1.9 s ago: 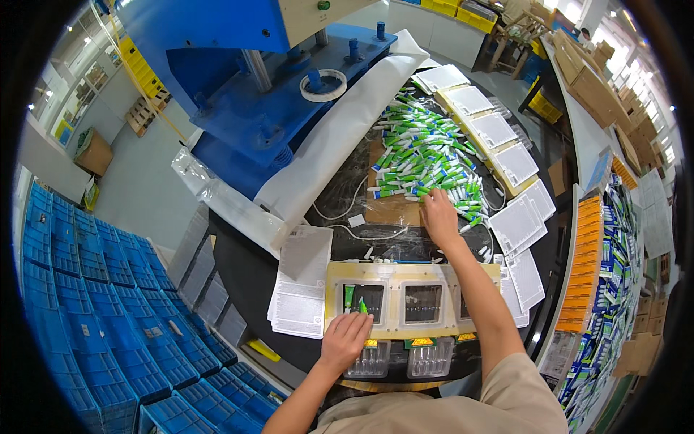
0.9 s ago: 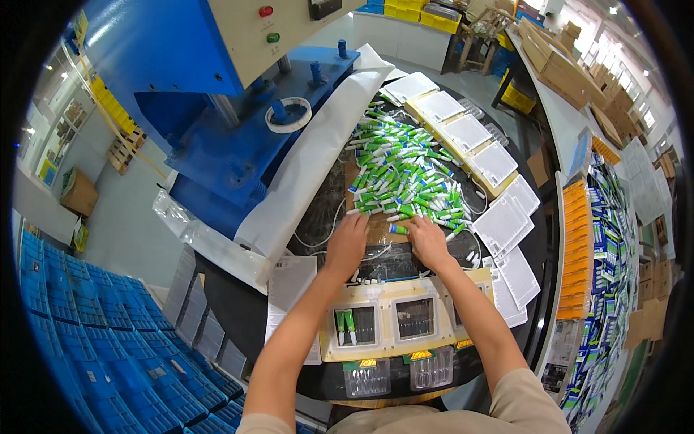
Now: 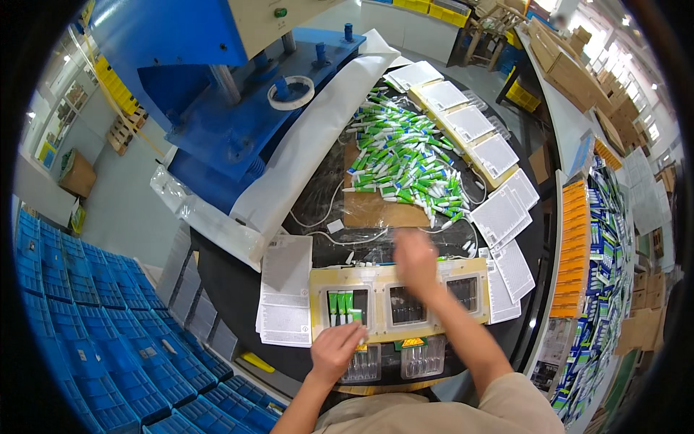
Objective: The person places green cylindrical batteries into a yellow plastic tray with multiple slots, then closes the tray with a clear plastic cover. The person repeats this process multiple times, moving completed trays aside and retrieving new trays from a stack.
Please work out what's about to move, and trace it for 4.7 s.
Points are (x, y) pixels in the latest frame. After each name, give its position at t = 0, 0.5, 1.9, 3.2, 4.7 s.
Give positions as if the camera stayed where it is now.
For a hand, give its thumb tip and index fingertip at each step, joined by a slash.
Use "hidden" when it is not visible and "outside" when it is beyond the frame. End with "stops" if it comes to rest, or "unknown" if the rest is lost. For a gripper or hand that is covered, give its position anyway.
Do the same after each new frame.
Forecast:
green and white tube: (357, 317) (357, 299) (356, 309) stops
green and white tube: hidden (406, 278) (363, 309) stops
green and white tube: hidden hidden (363, 196) (415, 301) (418, 300)
green and white tube: hidden hidden hidden (442, 309) (424, 299)
left hand: (361, 336)/(363, 329) (372, 330)/(361, 314) (353, 203)/(349, 202) (403, 324)/(409, 312) (425, 219)/(414, 217)
right hand: (399, 250)/(398, 240) (414, 292)/(414, 279) (415, 316)/(409, 303) (430, 312)/(432, 301) (428, 311)/(429, 303)

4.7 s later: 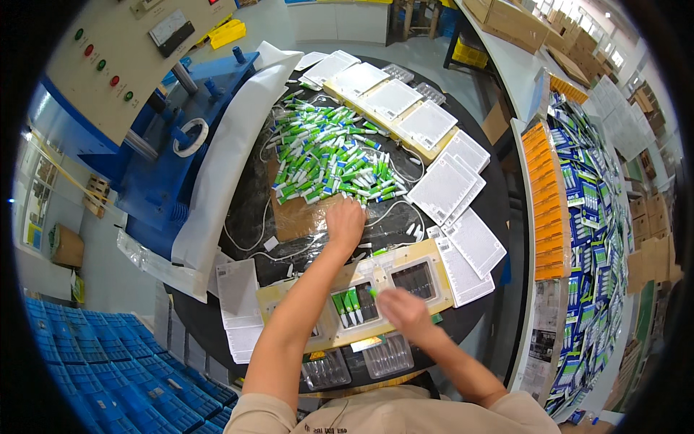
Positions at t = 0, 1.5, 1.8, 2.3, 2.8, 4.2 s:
green and white tube: (347, 196) (368, 294) (369, 292) (368, 296) (367, 290) (370, 299)
left hand: (366, 211)/(354, 213) (372, 315)/(373, 303) (374, 319)/(379, 305) (363, 325)/(354, 301) (365, 329)/(351, 302) (365, 338)/(346, 307)
right hand: (381, 307)/(380, 299) (406, 299)/(404, 290) (407, 297)/(407, 285) (370, 307)/(379, 300) (362, 303)/(368, 295) (395, 218)/(394, 210)

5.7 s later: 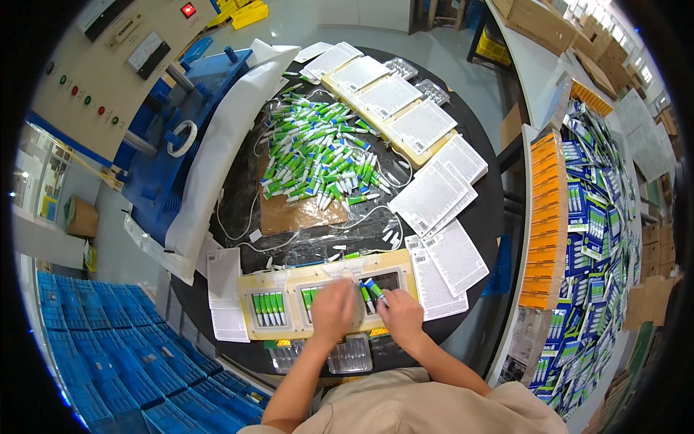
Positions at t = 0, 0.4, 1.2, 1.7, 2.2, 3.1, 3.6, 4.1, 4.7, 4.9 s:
green and white tube: hidden hidden (366, 188) (384, 286) stops
green and white tube: hidden hidden (338, 193) (361, 241) (388, 298) (391, 288) stops
green and white tube: hidden hidden hidden hidden (384, 184) (398, 285) (391, 285) (397, 290) stops
printed backing card: (427, 197) (427, 197) (427, 197) (427, 197) (427, 197) (427, 197) (427, 197) (427, 197) (427, 211) (419, 255)
left hand: (354, 293)/(350, 279) (378, 315)/(379, 287) (341, 216)/(348, 204) (363, 304)/(374, 294) (396, 314)/(409, 304) (394, 317)/(395, 292) (394, 315)/(387, 282) (395, 318)/(389, 281) (370, 320)/(360, 290) (250, 317)/(230, 300)
right hand: (380, 302)/(382, 292) (393, 304)/(389, 291) (375, 200)/(370, 196) (392, 309)/(390, 296) (392, 193)/(393, 188) (403, 297)/(408, 288) (398, 295)/(399, 281) (451, 256)/(449, 236) (446, 219)/(438, 201) (427, 285)/(422, 268)

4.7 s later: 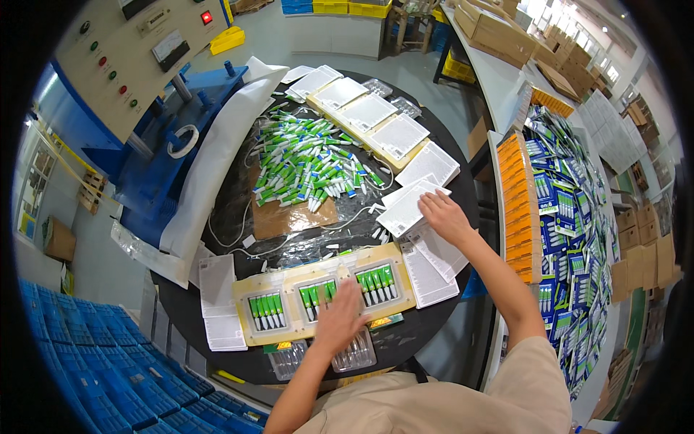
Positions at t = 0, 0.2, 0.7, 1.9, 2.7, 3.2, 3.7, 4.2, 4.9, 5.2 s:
printed backing card: (410, 209) (407, 246) (384, 292) (369, 390) (322, 294) stops
printed backing card: (224, 329) (224, 329) (224, 329) (226, 329) (225, 297) (278, 313) (266, 313) stops
printed backing card: (445, 252) (445, 252) (445, 252) (445, 252) (445, 252) (444, 247) (378, 287) stops
left hand: (366, 316)/(354, 287) (245, 325)/(224, 308) (260, 336)/(248, 324) (256, 347)/(241, 334) (226, 324)/(223, 308) (286, 351)/(285, 334) (278, 331)/(269, 315) (290, 324)/(281, 297) (292, 317)/(282, 293) (291, 318)/(280, 293)
right hand: (428, 214)/(419, 199) (419, 270)/(413, 253) (375, 307)/(377, 292) (409, 403)/(405, 369) (344, 319)/(333, 304) (455, 269)/(443, 253) (370, 315)/(366, 295) (356, 298)/(359, 267) (313, 316)/(307, 285) (311, 314)/(305, 286)

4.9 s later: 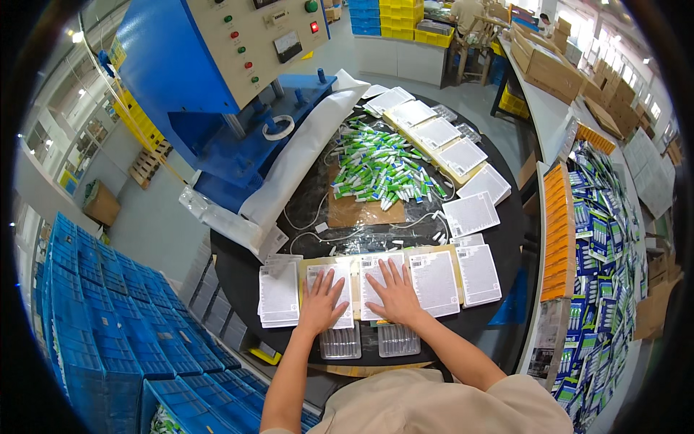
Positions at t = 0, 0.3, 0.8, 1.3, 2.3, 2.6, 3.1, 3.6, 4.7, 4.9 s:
sealed blister pack of tubes: (437, 132) (437, 132) (437, 132) (437, 132) (437, 132) (411, 274) (451, 239) (429, 267) (511, 271) (603, 296)
sealed blister pack of tubes: (462, 156) (462, 156) (462, 156) (462, 156) (462, 156) (462, 156) (462, 156) (313, 284) (476, 281) (595, 307)
sealed blister pack of tubes: (411, 113) (411, 113) (411, 113) (411, 113) (411, 113) (411, 113) (411, 113) (411, 113) (513, 252) (600, 286)
left hand: (346, 303)/(341, 279) (346, 304)/(340, 279) (392, 317)/(388, 290) (330, 304)/(321, 285) (300, 374)/(316, 365) (250, 343)/(267, 332) (228, 300)/(228, 302) (354, 316)/(353, 297) (416, 322)/(424, 296) (363, 339)/(360, 324)
right hand: (367, 304)/(367, 274) (365, 302)/(366, 275) (410, 289)/(411, 263) (507, 242)/(515, 240) (480, 271)/(474, 251) (409, 313)/(410, 288) (447, 281)/(442, 262) (399, 319)/(417, 303) (539, 300)/(535, 296) (601, 320)/(600, 318)

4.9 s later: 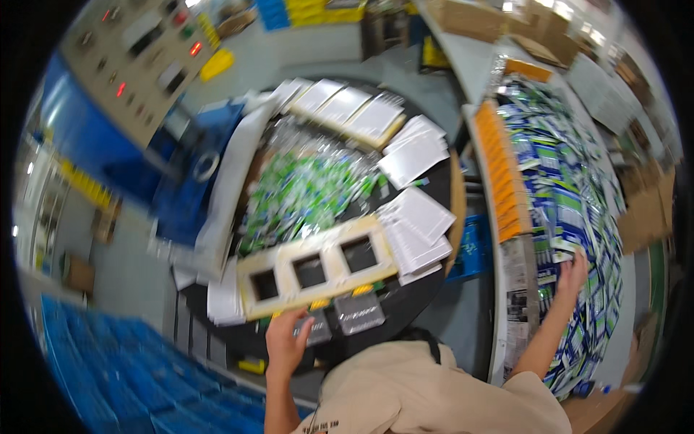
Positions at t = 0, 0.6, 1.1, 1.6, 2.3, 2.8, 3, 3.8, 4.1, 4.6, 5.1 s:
green and white tube: hidden hidden hidden hidden hidden hidden hidden (248, 245) (265, 248) (252, 283) (256, 280)
green and white tube: hidden hidden hidden hidden hidden hidden hidden hidden (277, 235) (276, 260) (265, 282)
clear plastic blister: (314, 328) (315, 321) (302, 323) (266, 283) stops
clear plastic blister: (359, 311) (357, 311) (335, 313) (307, 273) stops
clear plastic blister: hidden hidden hidden (362, 315) (364, 307) (361, 308) (364, 309) (364, 256) (355, 253) stops
left hand: (314, 325)/(306, 313) (326, 344)/(323, 336) (313, 340)/(312, 339) (276, 302)/(277, 299) (372, 330)/(363, 308) (372, 333)/(359, 308) (372, 331)/(350, 303) (272, 277)/(264, 265) (258, 255)/(260, 252) (268, 306)/(270, 295) (274, 311)/(269, 294)
right hand: (574, 247)/(573, 245) (374, 328)/(371, 321) (353, 313)/(348, 306) (327, 294)/(321, 287) (376, 326)/(376, 323) (377, 326)/(374, 325) (376, 323)/(375, 321) (375, 272)/(373, 268) (283, 245)/(282, 240) (281, 266)/(275, 255) (271, 294)/(267, 284)

